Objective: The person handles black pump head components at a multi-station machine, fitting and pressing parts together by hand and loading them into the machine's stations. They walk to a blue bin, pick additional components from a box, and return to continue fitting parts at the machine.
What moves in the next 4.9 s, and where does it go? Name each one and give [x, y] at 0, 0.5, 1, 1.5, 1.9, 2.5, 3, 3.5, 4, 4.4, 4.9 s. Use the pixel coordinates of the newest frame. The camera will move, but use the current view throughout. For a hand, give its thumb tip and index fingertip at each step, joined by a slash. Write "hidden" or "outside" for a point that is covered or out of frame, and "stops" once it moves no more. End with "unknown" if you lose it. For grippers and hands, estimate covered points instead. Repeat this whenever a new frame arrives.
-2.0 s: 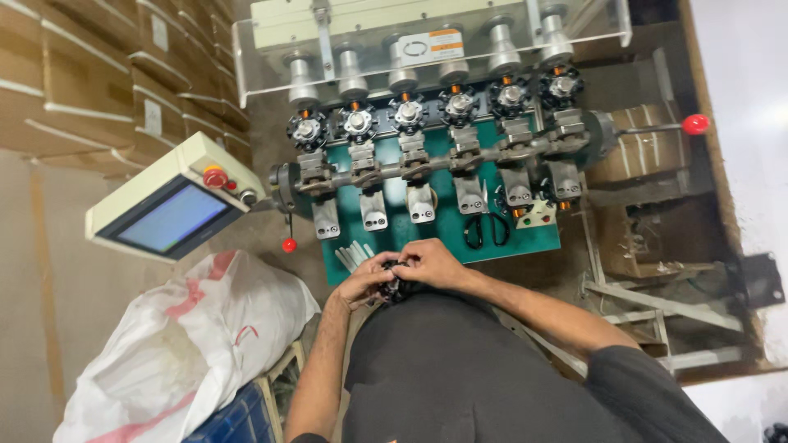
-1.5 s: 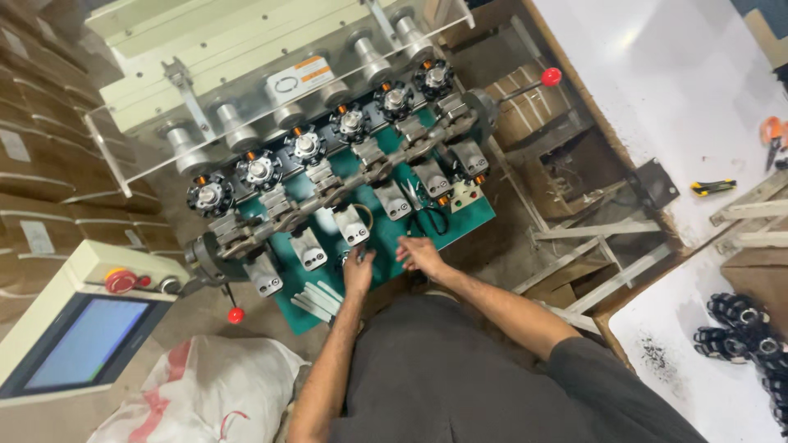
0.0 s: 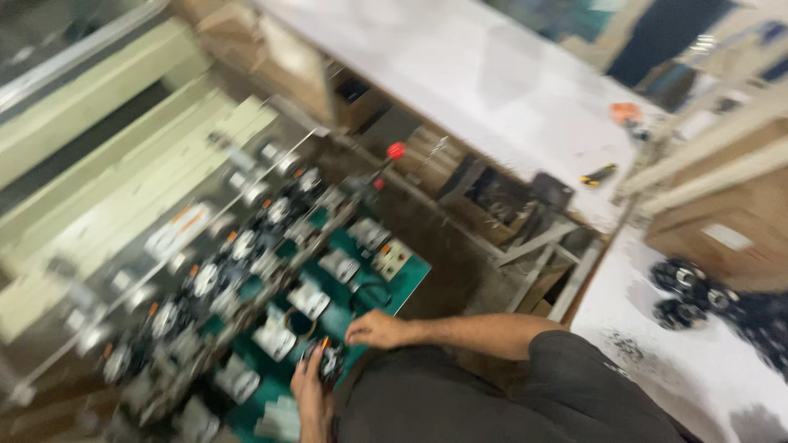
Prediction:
black round component with copper coil: [324, 361] [282, 388] [271, 408] outside outside [280, 410] [281, 413] [276, 418] [296, 380] [295, 371] [295, 371]
white tape strip: hidden hidden hidden [276, 423] [270, 430] [273, 373] [283, 396] [280, 412] hidden hidden hidden
left hand: [323, 352]/[324, 344] [259, 390]/[286, 369] [269, 406]/[266, 401] outside outside/[243, 442] [290, 413]/[262, 397] [279, 410]/[275, 389] [289, 428]/[259, 387] [280, 381]/[277, 376] [310, 370]/[316, 365] [354, 235]/[374, 227]
right hand: [347, 343]/[344, 341] [286, 372]/[280, 368] [300, 420]/[297, 417] [282, 425]/[285, 430] [283, 421]/[300, 413] [275, 362]/[289, 365] [296, 382]/[307, 376] [299, 411]/[279, 400] [293, 377]/[293, 364] [367, 323]/[363, 326] [390, 219]/[383, 236]

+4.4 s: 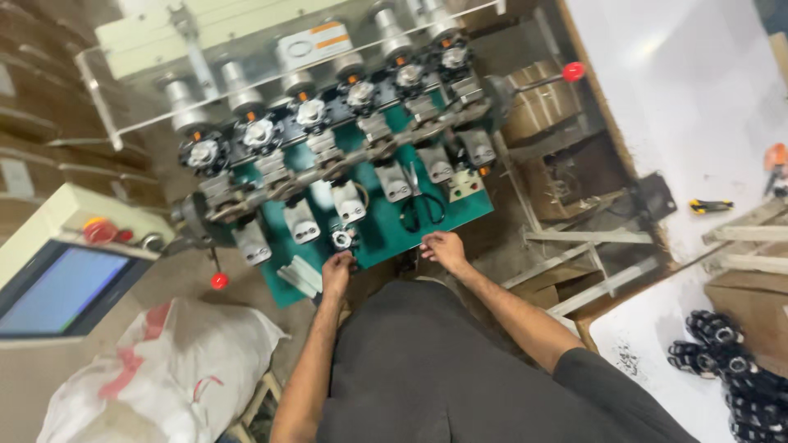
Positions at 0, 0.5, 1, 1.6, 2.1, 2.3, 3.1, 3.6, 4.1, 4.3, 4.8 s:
black round component with copper coil: [475, 160] [480, 177] [462, 219] [408, 243] [376, 240] [355, 233] [289, 290] [301, 314] [310, 272] [346, 265] [351, 256]
white tape strip: hidden hidden hidden hidden hidden hidden hidden [302, 270] [330, 263] [341, 229] [352, 244]
left hand: [354, 243]/[359, 241] [463, 141]/[479, 143] [470, 222]/[469, 195] [391, 216]/[405, 225] [381, 205]/[386, 211] [380, 208]/[383, 211] [287, 284]/[286, 279] [310, 315]/[294, 302] [323, 272]/[300, 258] [347, 273]/[334, 248] [341, 252]/[347, 232]
right hand: [424, 229]/[418, 230] [508, 143]/[485, 156] [448, 206]/[462, 223] [424, 220]/[417, 215] [399, 229]/[390, 226] [397, 240]/[389, 236] [338, 279]/[347, 284] [311, 267]/[314, 273] [350, 252]/[360, 257] [349, 220]/[354, 227] [363, 229]/[372, 228]

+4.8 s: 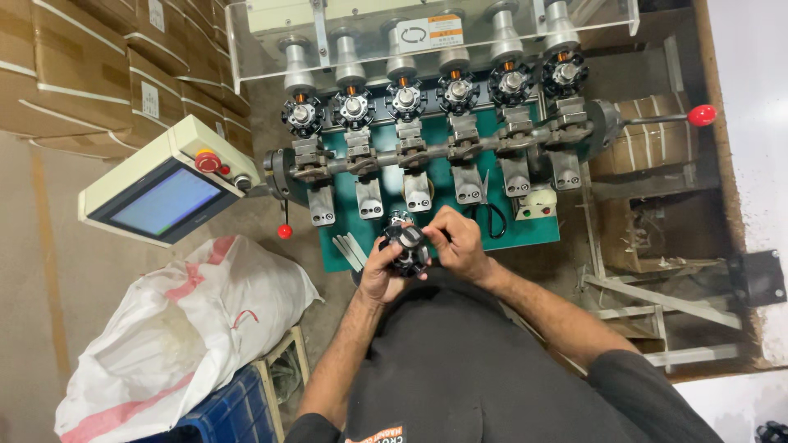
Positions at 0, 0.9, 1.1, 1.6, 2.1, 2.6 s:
black round component with copper coil: hidden hidden hidden [421, 249] [651, 375] outside
black round component with copper coil: [400, 220] [400, 220] [400, 220] [420, 240] [661, 377] outside
black round component with copper coil: [405, 250] [400, 260] [405, 234] [420, 245] [664, 377] outside
white tape strip: [410, 239] [409, 259] hidden hidden hidden hidden
left hand: [397, 244]/[408, 225] [407, 254]/[404, 242] [404, 220]/[393, 209] [430, 244]/[418, 228] [453, 265]/[452, 263] [470, 251]/[466, 248]
right hand: [425, 227]/[433, 229] [407, 262]/[412, 254] [403, 228]/[410, 224] [417, 223]/[415, 241] [684, 377]/[666, 370] outside

